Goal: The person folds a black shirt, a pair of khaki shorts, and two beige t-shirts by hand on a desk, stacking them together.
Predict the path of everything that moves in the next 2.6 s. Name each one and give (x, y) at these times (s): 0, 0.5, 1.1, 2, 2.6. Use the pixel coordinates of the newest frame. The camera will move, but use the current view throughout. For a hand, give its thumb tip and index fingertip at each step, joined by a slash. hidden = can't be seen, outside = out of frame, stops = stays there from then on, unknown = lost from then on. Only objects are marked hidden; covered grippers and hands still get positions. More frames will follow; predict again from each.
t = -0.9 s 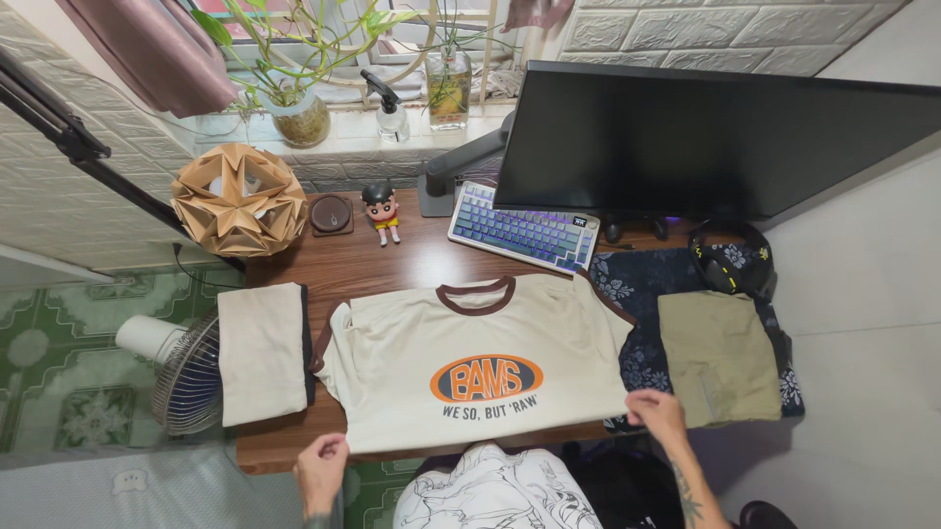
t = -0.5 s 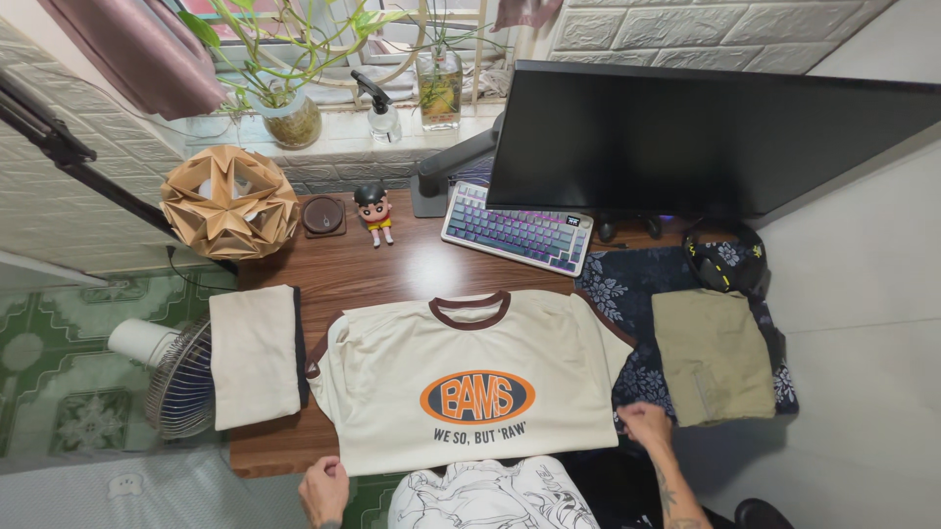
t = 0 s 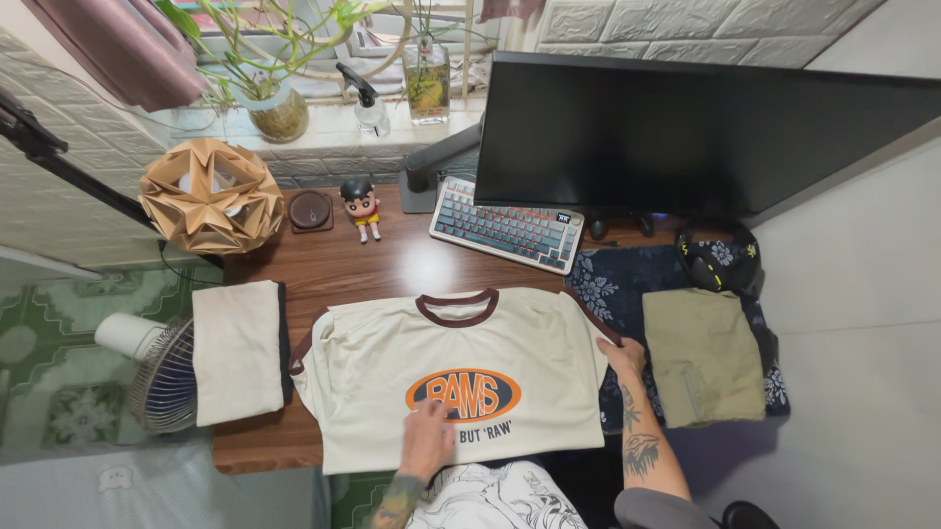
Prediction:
left hand: (452, 426)/(453, 411) (502, 479)/(512, 456) (503, 483)/(515, 472) (497, 406)/(497, 395) (496, 410)/(495, 401)
right hand: (599, 340)/(615, 344) (660, 399)/(665, 406) (648, 357)/(651, 360) (571, 321)/(571, 315) (573, 298)/(568, 288)

